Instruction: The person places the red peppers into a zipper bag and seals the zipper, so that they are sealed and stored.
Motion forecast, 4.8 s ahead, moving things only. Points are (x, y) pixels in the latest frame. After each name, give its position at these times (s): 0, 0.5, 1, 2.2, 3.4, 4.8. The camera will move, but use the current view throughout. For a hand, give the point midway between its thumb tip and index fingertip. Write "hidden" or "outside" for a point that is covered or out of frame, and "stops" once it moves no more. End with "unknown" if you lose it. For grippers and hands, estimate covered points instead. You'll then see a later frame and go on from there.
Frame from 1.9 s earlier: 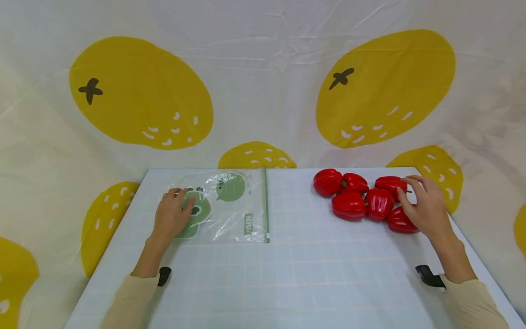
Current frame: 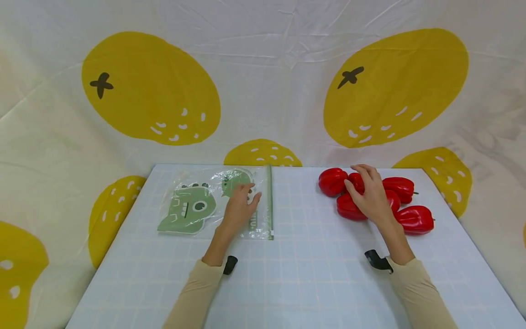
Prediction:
left hand: (257, 191) (271, 198) (270, 202) (267, 212) (266, 207) (262, 204)
right hand: (350, 177) (333, 181) (315, 187) (282, 209) (276, 219) (285, 203)

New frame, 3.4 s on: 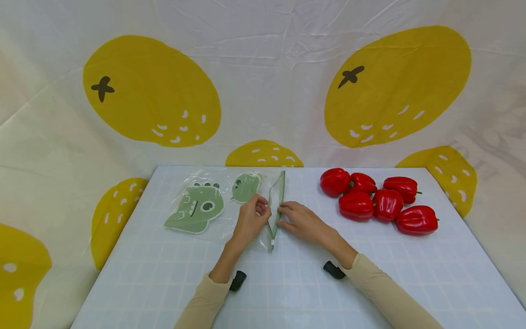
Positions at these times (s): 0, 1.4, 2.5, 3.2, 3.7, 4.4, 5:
red bell pepper: (334, 182) (334, 182) (334, 182) (334, 183) (335, 184) (331, 184) (315, 183)
right hand: (277, 220) (286, 204) (323, 179) (326, 181) (330, 184) (330, 182) (317, 181)

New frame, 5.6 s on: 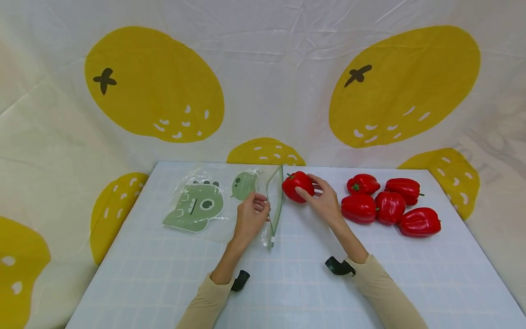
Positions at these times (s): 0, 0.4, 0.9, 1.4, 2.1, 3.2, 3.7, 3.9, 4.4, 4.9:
red bell pepper: (298, 187) (288, 192) (284, 194) (281, 193) (280, 193) (270, 189) (261, 189) (258, 189) (252, 188) (249, 187)
left hand: (267, 203) (268, 203) (270, 204) (271, 211) (271, 206) (275, 209) (274, 212) (275, 213) stops
right hand: (303, 183) (294, 187) (287, 188) (287, 187) (287, 190) (278, 191) (270, 190) (268, 189) (264, 188) (269, 190)

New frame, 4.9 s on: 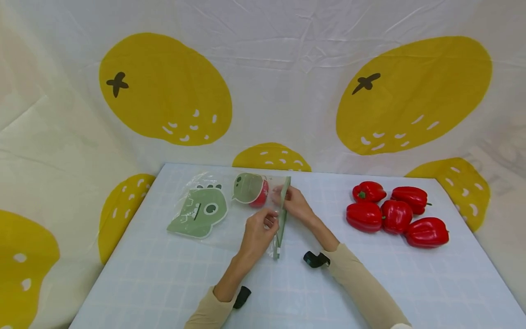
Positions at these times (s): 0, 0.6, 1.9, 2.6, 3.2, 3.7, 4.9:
red bell pepper: (364, 216) (364, 216) (364, 216) (365, 215) (364, 216) (363, 216) (337, 203)
right hand: (274, 195) (287, 198) (335, 204) (353, 216) (360, 221) (363, 222) (342, 202)

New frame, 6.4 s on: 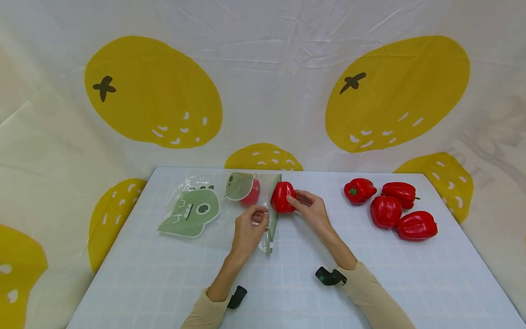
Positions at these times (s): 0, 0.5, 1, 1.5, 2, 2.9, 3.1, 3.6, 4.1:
red bell pepper: (247, 190) (247, 190) (247, 190) (247, 190) (242, 190) (233, 188) (230, 187) stops
red bell pepper: (284, 197) (274, 197) (270, 195) (268, 195) (260, 193) (250, 190) (247, 189) stops
right hand: (291, 195) (281, 196) (277, 194) (275, 196) (272, 194) (262, 194) (259, 193) (256, 193) (270, 197)

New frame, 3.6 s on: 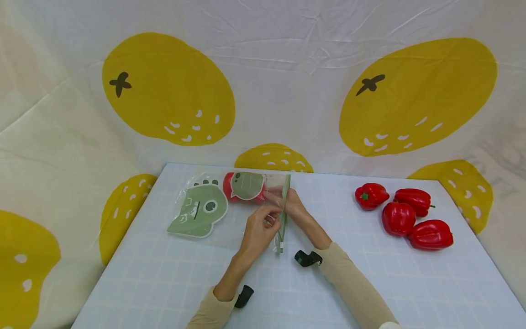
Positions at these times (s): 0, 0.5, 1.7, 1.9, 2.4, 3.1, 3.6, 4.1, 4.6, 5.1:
red bell pepper: (372, 196) (372, 196) (372, 196) (372, 196) (372, 196) (372, 196) (371, 195) (371, 195) (367, 194) (359, 192)
right hand: (265, 193) (279, 198) (321, 189) (330, 187) (351, 187) (364, 195) (367, 198) (370, 195) (368, 192) (364, 188)

